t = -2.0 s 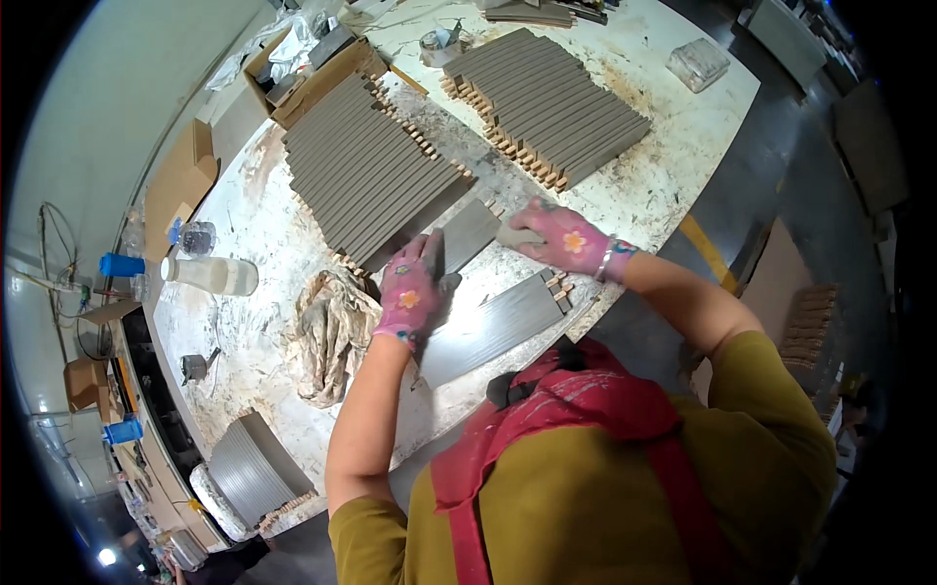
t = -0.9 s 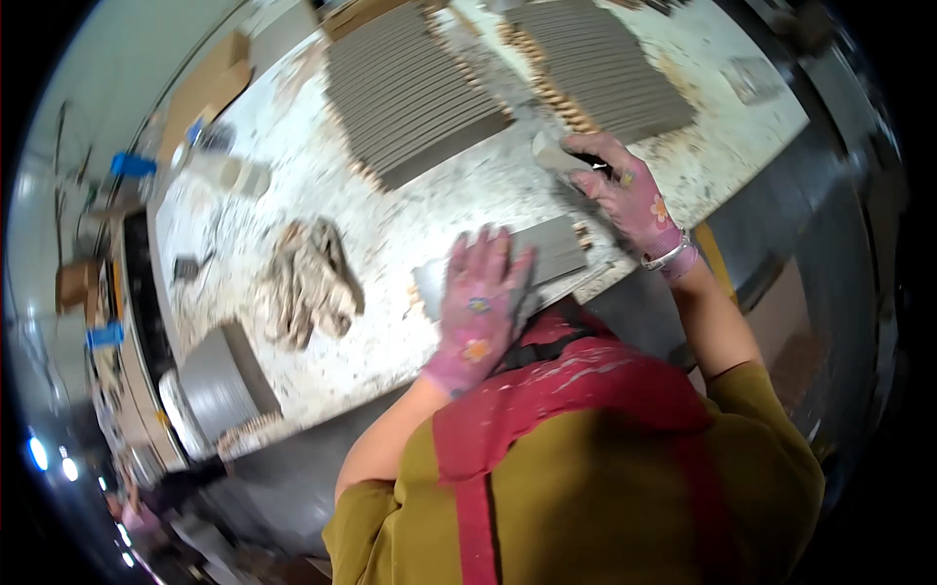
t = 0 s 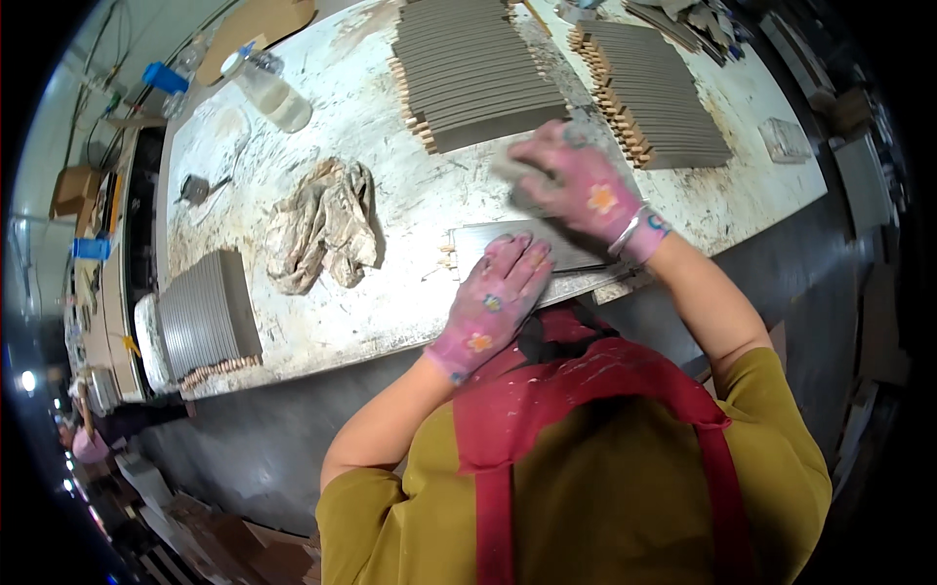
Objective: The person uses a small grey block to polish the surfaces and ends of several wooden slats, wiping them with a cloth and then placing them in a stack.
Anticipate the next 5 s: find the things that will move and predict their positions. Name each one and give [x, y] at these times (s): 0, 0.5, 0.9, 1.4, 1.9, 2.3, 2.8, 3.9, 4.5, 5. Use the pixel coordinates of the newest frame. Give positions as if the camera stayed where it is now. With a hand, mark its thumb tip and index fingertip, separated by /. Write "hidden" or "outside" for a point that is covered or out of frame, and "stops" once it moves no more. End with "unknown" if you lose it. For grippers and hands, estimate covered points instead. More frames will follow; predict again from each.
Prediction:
small grey sanding block: [520, 168] [649, 211] [669, 222] [615, 109] [588, 123] [582, 122] [493, 261] [549, 98] [528, 167] [550, 44]
grey wooden slat with dowels: [527, 246] [538, 247] [547, 236] [512, 177] [507, 187] [471, 166] [470, 186] [486, 200] [444, 162] [463, 203]
left hand: [535, 293]/[553, 260] [522, 290]/[549, 261] [542, 272]/[563, 207] [480, 179]/[530, 170] [499, 206]/[512, 165] [421, 137]/[501, 136] [426, 150]/[489, 150] [464, 186]/[494, 181] [448, 144]/[481, 132] [447, 175]/[517, 186]
right hand: [515, 198]/[500, 171] [641, 215]/[641, 196] [671, 234]/[675, 212] [607, 135]/[624, 90] [581, 141]/[592, 107] [584, 158]/[590, 115] [521, 286]/[493, 260] [560, 145]/[563, 85] [526, 223]/[520, 170] [551, 90]/[546, 47]

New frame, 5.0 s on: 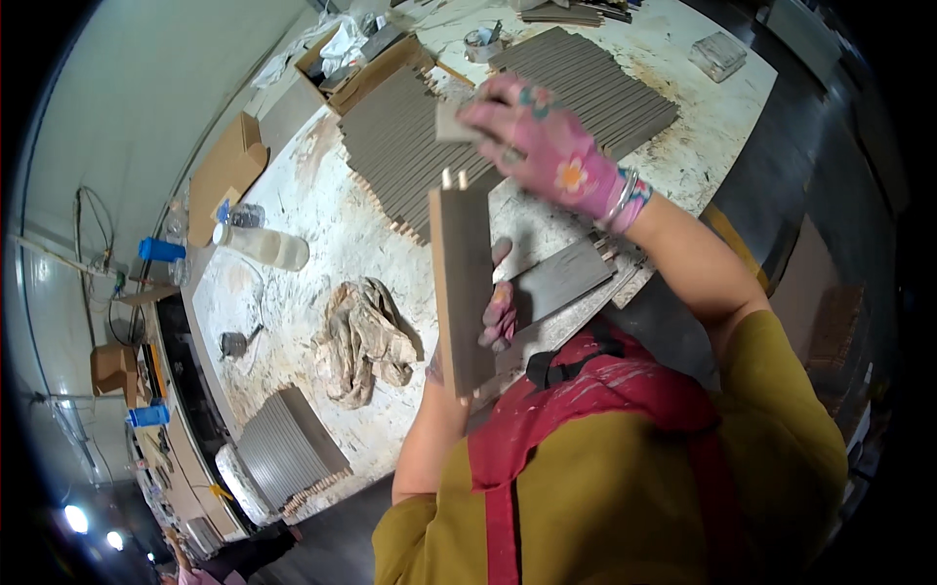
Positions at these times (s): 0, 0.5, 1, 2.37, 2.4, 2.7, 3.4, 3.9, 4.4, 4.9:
small grey sanding block: [463, 123] [552, 149] [531, 203] [535, 179] [522, 189] [539, 203] [632, 192] [619, 192] [633, 190] [584, 187]
grey wooden slat with dowels: [463, 285] [463, 286] [463, 262] [484, 274] [486, 277] [471, 281] [516, 271] [541, 292] stops
grey wooden slat with dowels: hidden hidden hidden hidden hidden hidden [472, 197] [472, 197] [472, 197] [489, 216]
left hand: [439, 268]/[500, 249] [445, 286]/[449, 281] [481, 285]/[456, 278] [462, 267]/[460, 259] [465, 268]/[463, 260] [445, 271]/[448, 247] [513, 288]/[520, 247] [521, 339]/[484, 279] [495, 307]/[472, 242] [482, 251]/[471, 207]
right hand: [483, 162]/[461, 127] [569, 178]/[560, 137] [543, 243]/[538, 182] [566, 190]/[551, 153] [550, 203]/[535, 162] [562, 223]/[549, 193] [660, 200]/[634, 185] [639, 197]/[623, 187] [649, 199]/[634, 190] [596, 182]/[586, 174]

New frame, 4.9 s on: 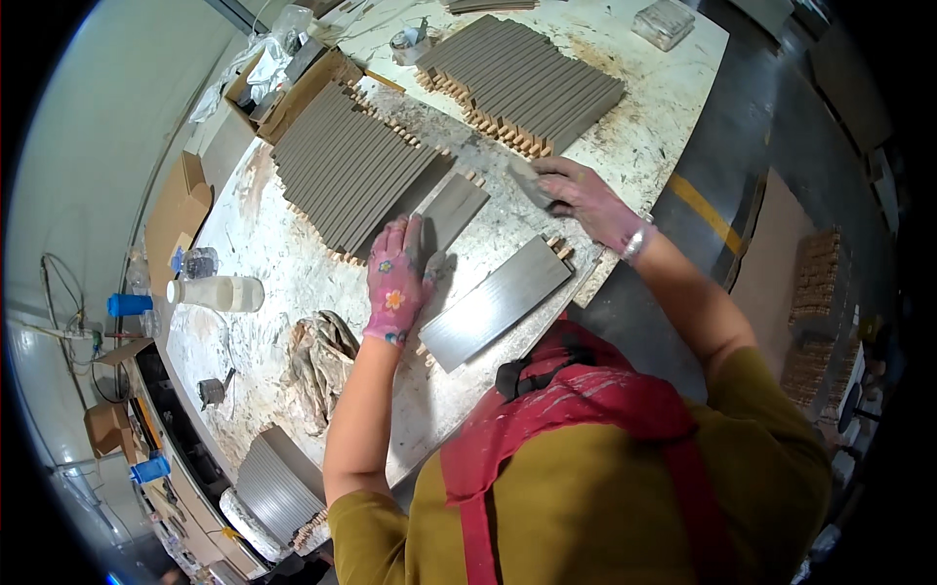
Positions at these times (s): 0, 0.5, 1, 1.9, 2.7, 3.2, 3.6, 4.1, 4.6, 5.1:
small grey sanding block: [531, 184] [480, 183] [582, 179] [436, 218] [607, 236] [427, 312] [596, 184] [599, 163] [446, 280] [430, 117]
grey wooden slat with dowels: [435, 227] [440, 226] [500, 287] [490, 301] [503, 294] [502, 294] [497, 302] [416, 244] [386, 263] [404, 288]
left hand: [434, 264]/[415, 221] [441, 260]/[425, 214] [489, 332]/[478, 271] [537, 317]/[513, 267] [515, 318]/[500, 258] [529, 334]/[532, 315] [532, 336]/[536, 288] [399, 266]/[431, 222] [367, 261]/[399, 235] [403, 324]/[421, 280]
right hand: [542, 178]/[532, 170] [481, 197]/[482, 175] [591, 184]/[578, 160] [458, 232]/[435, 213] [607, 257]/[600, 224] [439, 319]/[420, 305] [601, 204]/[590, 178] [599, 185]/[596, 153] [478, 312]/[445, 278] [449, 170]/[426, 135]

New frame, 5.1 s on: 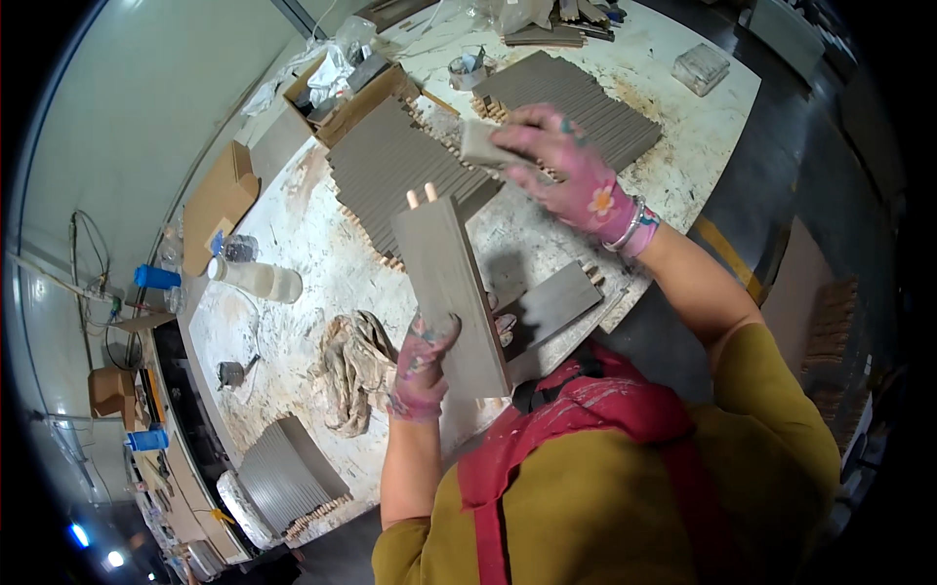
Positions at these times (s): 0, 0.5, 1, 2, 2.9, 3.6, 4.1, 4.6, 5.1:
small grey sanding block: [493, 145] [416, 213] [488, 179] [489, 251] [634, 184] [615, 216] [588, 214] [520, 196] [555, 229]
grey wooden slat with dowels: [451, 295] [445, 283] [422, 270] [389, 271] [504, 280] [529, 317] stops
grey wooden slat with dowels: [480, 195] [480, 195] [480, 195] [480, 195] [480, 195] [480, 195] [470, 242] [474, 250] [489, 247]
left hand: [447, 327]/[466, 291] [468, 297]/[446, 277] [444, 289]/[420, 273] [360, 265]/[405, 236] [502, 324]/[472, 254] [510, 308]/[478, 246] [469, 272]/[459, 229] [477, 277]/[464, 228] [487, 275]/[479, 228]
right hand: [506, 193]/[489, 161] [433, 253]/[414, 200] [487, 210]/[477, 170] [512, 277]/[493, 237] [638, 213]/[638, 180] [629, 222]/[610, 210] [601, 210]/[588, 202] [525, 207]/[523, 193] [558, 237]/[554, 216]

